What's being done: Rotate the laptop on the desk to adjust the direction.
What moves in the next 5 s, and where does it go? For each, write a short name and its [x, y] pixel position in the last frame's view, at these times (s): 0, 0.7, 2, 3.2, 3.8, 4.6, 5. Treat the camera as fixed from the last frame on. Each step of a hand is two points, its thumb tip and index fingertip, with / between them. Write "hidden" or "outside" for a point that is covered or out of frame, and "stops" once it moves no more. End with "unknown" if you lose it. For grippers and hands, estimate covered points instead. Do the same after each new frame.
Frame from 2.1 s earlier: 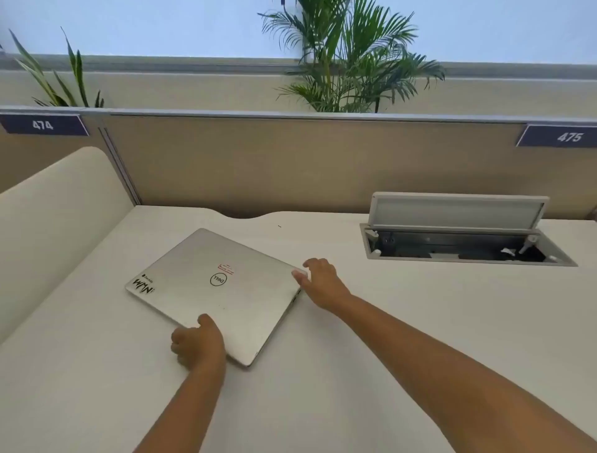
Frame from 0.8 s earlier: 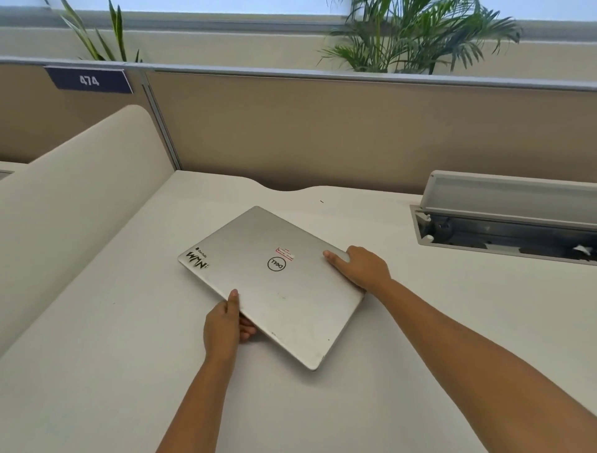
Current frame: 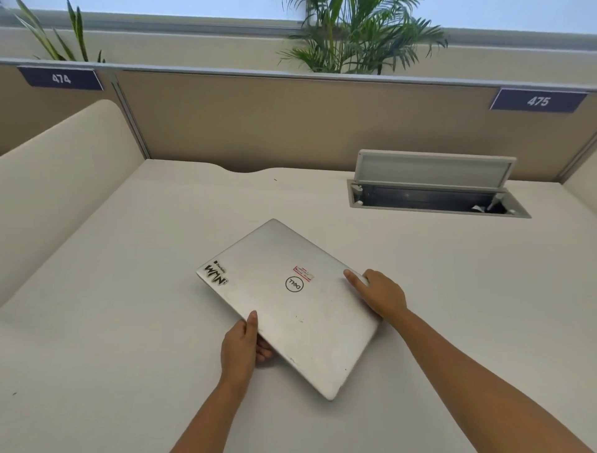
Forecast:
silver Dell laptop: [294, 286] [301, 301] [306, 302] stops
left hand: [252, 312]/[261, 336] [258, 326]/[266, 354] [266, 328]/[267, 353] [268, 328]/[270, 356] [268, 335]/[269, 360] [261, 264]/[257, 276] [262, 261]/[243, 259]
right hand: [347, 271]/[369, 290] [357, 286]/[381, 307] [360, 288]/[380, 302] [363, 287]/[378, 297] [367, 288]/[379, 293] [393, 328]/[407, 323] [383, 342]/[383, 342]

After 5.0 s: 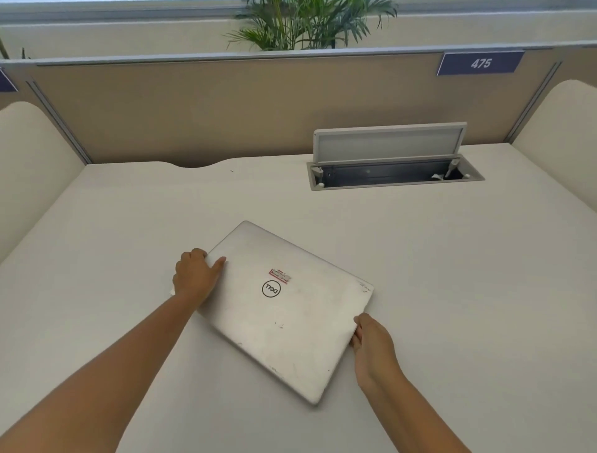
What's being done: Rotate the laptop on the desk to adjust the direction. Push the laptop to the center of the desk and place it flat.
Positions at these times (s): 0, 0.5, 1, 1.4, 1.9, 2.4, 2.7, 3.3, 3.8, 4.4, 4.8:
silver Dell laptop: [271, 291] [271, 291] [270, 293] [272, 290] [285, 277] stops
left hand: [223, 258]/[203, 258] [220, 258]/[205, 265] [214, 262]/[204, 274] [204, 274]/[190, 288] [211, 280]/[200, 293] [209, 279]/[207, 298] [209, 277]/[208, 293] [208, 279]/[209, 296] [207, 280]/[201, 293] stops
right hand: [351, 322]/[352, 322] [350, 328]/[353, 324] [352, 318]/[352, 325] [353, 284]/[351, 288] [352, 248]/[352, 256] [351, 245]/[350, 251] [348, 243]/[348, 250] [347, 244]/[353, 248] [347, 249]/[357, 249] stops

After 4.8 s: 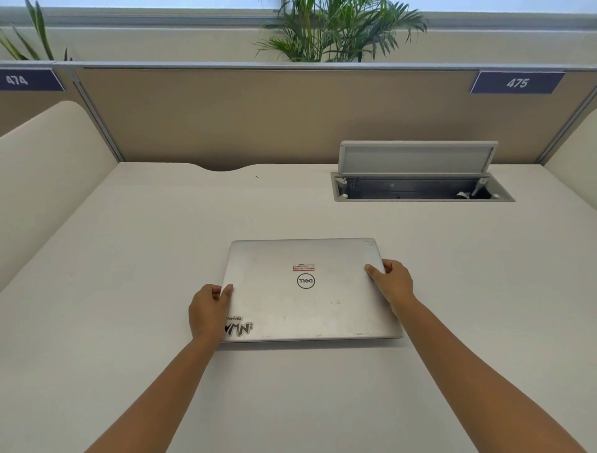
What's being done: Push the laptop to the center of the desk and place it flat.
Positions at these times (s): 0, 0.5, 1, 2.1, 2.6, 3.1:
left hand: [227, 284]/[224, 294] [227, 285]/[225, 297] [227, 287]/[224, 296] [227, 291]/[222, 292] [298, 312]/[291, 296] [311, 307]/[295, 278]
right hand: [368, 264]/[379, 263] [368, 263]/[379, 262] [374, 262]/[382, 262] [380, 270]/[381, 259] [333, 297]/[345, 270] [335, 300]/[343, 271]

